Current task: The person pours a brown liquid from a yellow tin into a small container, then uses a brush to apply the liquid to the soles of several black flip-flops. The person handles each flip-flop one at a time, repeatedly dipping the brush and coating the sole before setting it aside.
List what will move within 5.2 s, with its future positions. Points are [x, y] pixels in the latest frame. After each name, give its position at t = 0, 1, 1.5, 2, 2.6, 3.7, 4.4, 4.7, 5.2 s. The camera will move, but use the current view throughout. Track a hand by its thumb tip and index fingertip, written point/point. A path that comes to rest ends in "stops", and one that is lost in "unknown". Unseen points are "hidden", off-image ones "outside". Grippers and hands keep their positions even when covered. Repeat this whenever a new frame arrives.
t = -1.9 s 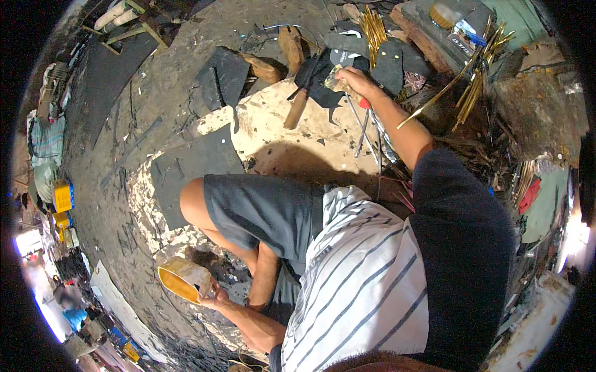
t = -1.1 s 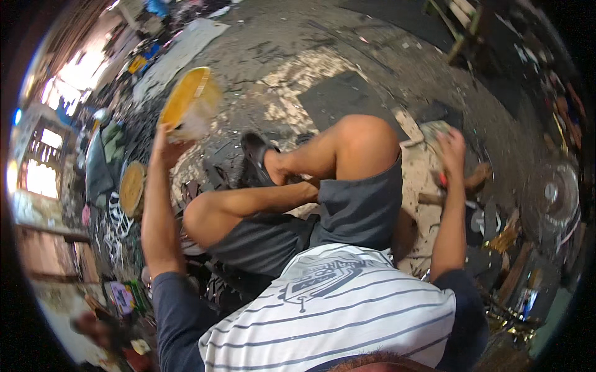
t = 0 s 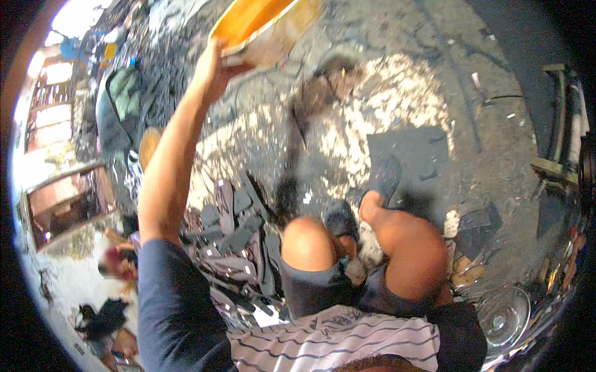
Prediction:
small yellow plastic container: [265, 28] outside hidden outside outside outside stops
left hand: [226, 36]/[236, 33] outside unknown
right hand: [397, 216]/[399, 210] [548, 101]/[547, 109] unknown

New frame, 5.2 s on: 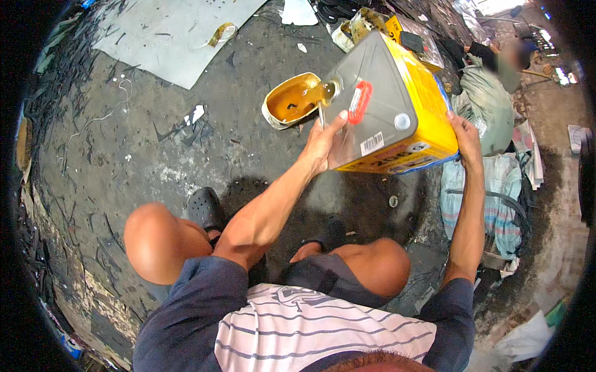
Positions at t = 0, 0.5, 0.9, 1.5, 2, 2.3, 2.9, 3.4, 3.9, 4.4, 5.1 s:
large yellow tin with red handle: [389, 107] [405, 87] [410, 78] [401, 81] [394, 88] [393, 90] [361, 118] [354, 126] [361, 127] stops
small round blue tin cap: [393, 201] [393, 201] [393, 201] [393, 201] [393, 201] [393, 201] [393, 201] [393, 201] [395, 201] [398, 201] [441, 121]
left hand: [344, 112]/[344, 112] [342, 94]/[352, 96] [340, 90]/[357, 87] [335, 90]/[352, 90] [330, 96]/[350, 97] [332, 101]/[348, 99] [342, 119]/[322, 104] [319, 112]/[319, 115] [322, 117]/[317, 109] [320, 117]/[315, 108] [317, 118]/[313, 108]
right hand: [449, 116]/[445, 121] [477, 87]/[472, 96] [479, 77]/[478, 86] [471, 72]/[474, 78] [459, 79]/[464, 84] [458, 86]/[460, 91] [407, 141]/[393, 144] [404, 176]/[404, 177] [384, 200]/[397, 199] [393, 200]/[399, 202] [451, 126]/[454, 121]

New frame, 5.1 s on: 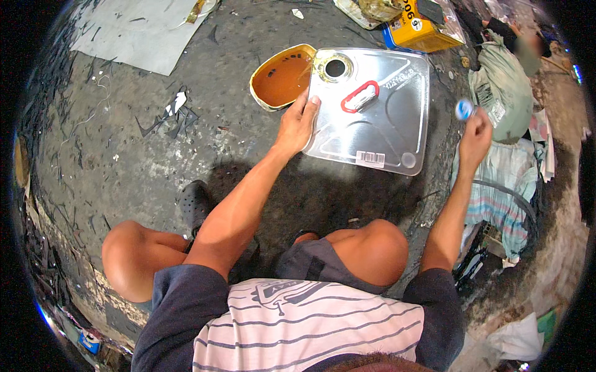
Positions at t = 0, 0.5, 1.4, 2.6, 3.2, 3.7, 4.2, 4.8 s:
small yellow plastic container: [282, 77] [282, 77] [282, 77] [286, 75] [184, 69] hidden [75, 335] [84, 325]
large yellow tin with red handle: [368, 110] [370, 111] [369, 110] [396, 122] [377, 127] stops
small round blue tin cap: [464, 110] [309, 64] [339, 62] [408, 91] hidden hidden hidden hidden
left hand: [315, 99]/[312, 85] [319, 100]/[312, 83] [317, 99]/[313, 86] [261, 92]/[255, 83] [144, 142]/[145, 114] unknown
right hand: [474, 117]/[477, 110] [307, 51]/[307, 48] [340, 60]/[340, 48] [449, 144]/[443, 139] [436, 118]/[437, 101] [142, 85]/[173, 49] [40, 249]/[49, 231] [62, 310]/[73, 311]

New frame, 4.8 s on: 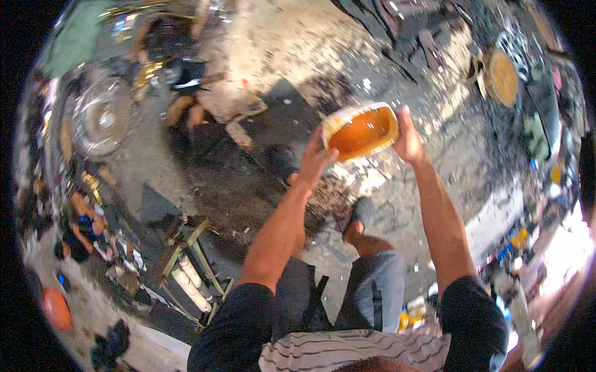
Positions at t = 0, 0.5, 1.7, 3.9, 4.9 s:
small yellow plastic container: [359, 132] [357, 110] stops
brush with red-tipped handle: [250, 96] [250, 96] [344, 98] [246, 217] [390, 185]
left hand: [338, 153]/[324, 127] [346, 128]/[333, 112] [226, 11]/[224, 20] [467, 106]/[472, 107] [457, 107]/[473, 118]
right hand: [407, 109]/[380, 109] [385, 87]/[369, 95] [357, 52]/[347, 57] [285, 210]/[285, 210] [398, 177]/[398, 182]

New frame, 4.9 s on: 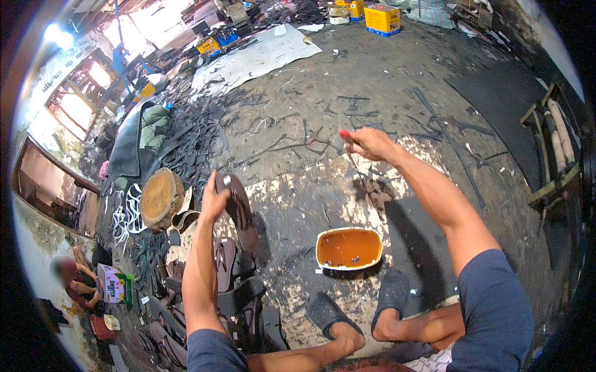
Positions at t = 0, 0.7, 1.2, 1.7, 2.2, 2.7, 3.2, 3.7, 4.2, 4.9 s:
brush with red-tipped handle: [350, 144] [375, 65] [413, 148] [351, 228] [415, 188] [343, 259] [339, 282] [328, 271] [342, 227] [397, 208]
black-soled flip-flop: [237, 206] [112, 262] outside [258, 346] [298, 345] [341, 335] [329, 340] [331, 337] [325, 339] [298, 314]
left hand: [227, 191]/[215, 170] [76, 200]/[69, 175] [136, 336]/[152, 296] [272, 342]/[237, 326] [239, 318]/[262, 296] [277, 298]/[306, 275] [277, 306]/[307, 283] [269, 301]/[305, 272] [275, 315]/[308, 288] [268, 301]/[299, 286]
right hand: [346, 148]/[346, 143] [360, 82]/[362, 68] [407, 144]/[395, 136] [349, 243]/[355, 229] [410, 206]/[418, 195] [327, 290]/[329, 272] [336, 305]/[324, 298] [317, 289]/[318, 273] [333, 247]/[337, 234] [399, 217]/[401, 208]

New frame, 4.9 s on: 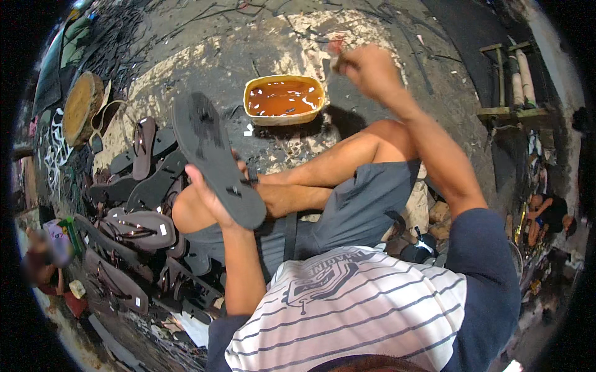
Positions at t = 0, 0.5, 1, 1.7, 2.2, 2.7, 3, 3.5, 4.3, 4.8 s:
brush with red-tipped handle: [338, 54] [264, 87] [267, 123] [306, 112] [410, 59] [288, 81] [304, 60] [303, 53] [236, 103] [284, 81]
black-soled flip-flop: [217, 158] [236, 118] [230, 109] [255, 74] [342, 20] stops
black-soled flip-flop: [143, 147] [143, 147] [143, 147] [143, 147] [143, 147] [131, 121] [182, 206] [211, 185] [238, 175] [257, 217]
left hand: [185, 167]/[221, 141] [172, 125]/[212, 90] [184, 108]/[220, 87] [202, 75]/[239, 63] [235, 22]/[223, 25] [120, 120]/[115, 114] [169, 214]/[161, 205] [161, 181]/[200, 147] [178, 172]/[206, 128] [207, 218]/[252, 180]
right hand: [340, 64]/[343, 56] [246, 118]/[247, 91] [255, 157]/[243, 135] [292, 142]/[286, 113] [392, 59]/[387, 65] [283, 96]/[292, 88] [294, 82]/[295, 72] [266, 79]/[260, 75] [226, 142]/[223, 122] [281, 97]/[285, 87]

